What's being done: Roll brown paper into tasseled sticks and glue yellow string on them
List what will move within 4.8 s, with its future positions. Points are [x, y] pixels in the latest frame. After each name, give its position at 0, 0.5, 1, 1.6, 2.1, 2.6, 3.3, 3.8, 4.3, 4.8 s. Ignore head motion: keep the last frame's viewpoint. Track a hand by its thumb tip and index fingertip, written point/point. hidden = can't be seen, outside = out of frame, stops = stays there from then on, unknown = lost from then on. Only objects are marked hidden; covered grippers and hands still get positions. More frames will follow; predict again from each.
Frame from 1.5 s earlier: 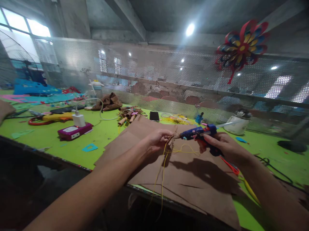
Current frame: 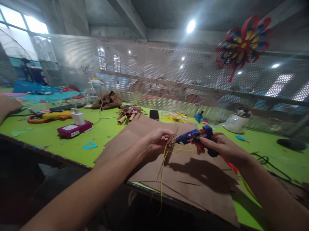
blue hot glue gun: [198, 135] [199, 135] [200, 135] [200, 135] [200, 133] [201, 134] [200, 134] [201, 137] [214, 125] [193, 131]
right hand: [198, 139]/[199, 151] [200, 139]/[200, 152] [201, 139]/[200, 150] [201, 139]/[200, 150] [202, 137]/[201, 149] [202, 139]/[201, 150] [201, 139]/[199, 150] [202, 142]/[201, 154] [209, 127]/[209, 132] [193, 125]/[193, 124]

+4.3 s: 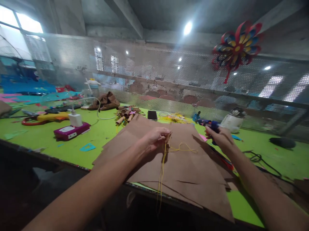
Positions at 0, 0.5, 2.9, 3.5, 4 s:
blue hot glue gun: [211, 125] [189, 131] [192, 132] stops
brown paper roll with yellow string: [168, 139] [170, 137] [166, 133] stops
left hand: [172, 134]/[170, 134] [171, 133]/[169, 134] [168, 126]/[168, 130] [170, 126]/[168, 131] [170, 127]/[168, 131]
right hand: [206, 128]/[206, 132] [191, 126]/[191, 124] [167, 141]/[169, 130] [168, 138]/[169, 131] [168, 138]/[171, 130]

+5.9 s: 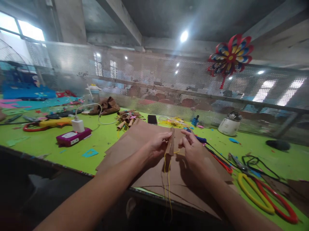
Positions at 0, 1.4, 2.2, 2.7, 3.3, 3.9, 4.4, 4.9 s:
brown paper roll with yellow string: [170, 144] [175, 144] [174, 146] [173, 149] [176, 150] [176, 145] stops
left hand: [174, 135]/[176, 136] [178, 139]/[179, 139] [178, 140]/[182, 142] [181, 143]/[182, 143] [181, 142]/[185, 148] [180, 140]/[183, 144] [181, 140]/[186, 143] [179, 140]/[183, 145]

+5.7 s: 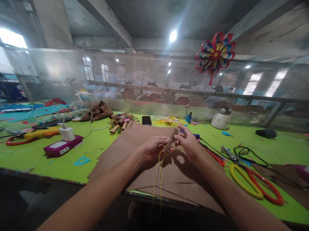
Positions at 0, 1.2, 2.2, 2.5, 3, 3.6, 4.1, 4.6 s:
blue hot glue gun: [194, 135] [186, 125] [185, 129] stops
brown paper roll with yellow string: [169, 142] [162, 136] stops
left hand: [171, 141]/[175, 143] [162, 136]/[163, 137] stops
right hand: [174, 136]/[176, 126] [187, 131]/[188, 130] [184, 133]/[184, 141] [184, 134]/[183, 141] [184, 134]/[183, 141] [184, 134]/[185, 143] stops

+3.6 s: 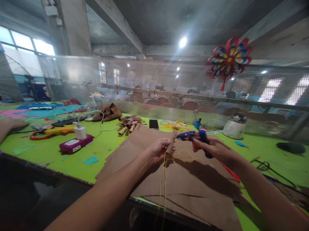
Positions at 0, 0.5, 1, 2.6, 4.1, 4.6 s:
blue hot glue gun: [196, 137] [196, 137] [196, 138] [190, 133] [192, 137] [192, 137]
brown paper roll with yellow string: [170, 144] [171, 143] [171, 143] [171, 143] [177, 154] [175, 155]
left hand: [173, 142]/[172, 143] [172, 142]/[172, 142] [172, 142]/[173, 143] [172, 143]/[172, 145] [182, 150]/[181, 151] [181, 149]/[180, 151]
right hand: [194, 141]/[195, 151] [195, 141]/[196, 151] [195, 142]/[197, 151] [190, 139]/[193, 140] [181, 144]/[183, 132] unknown

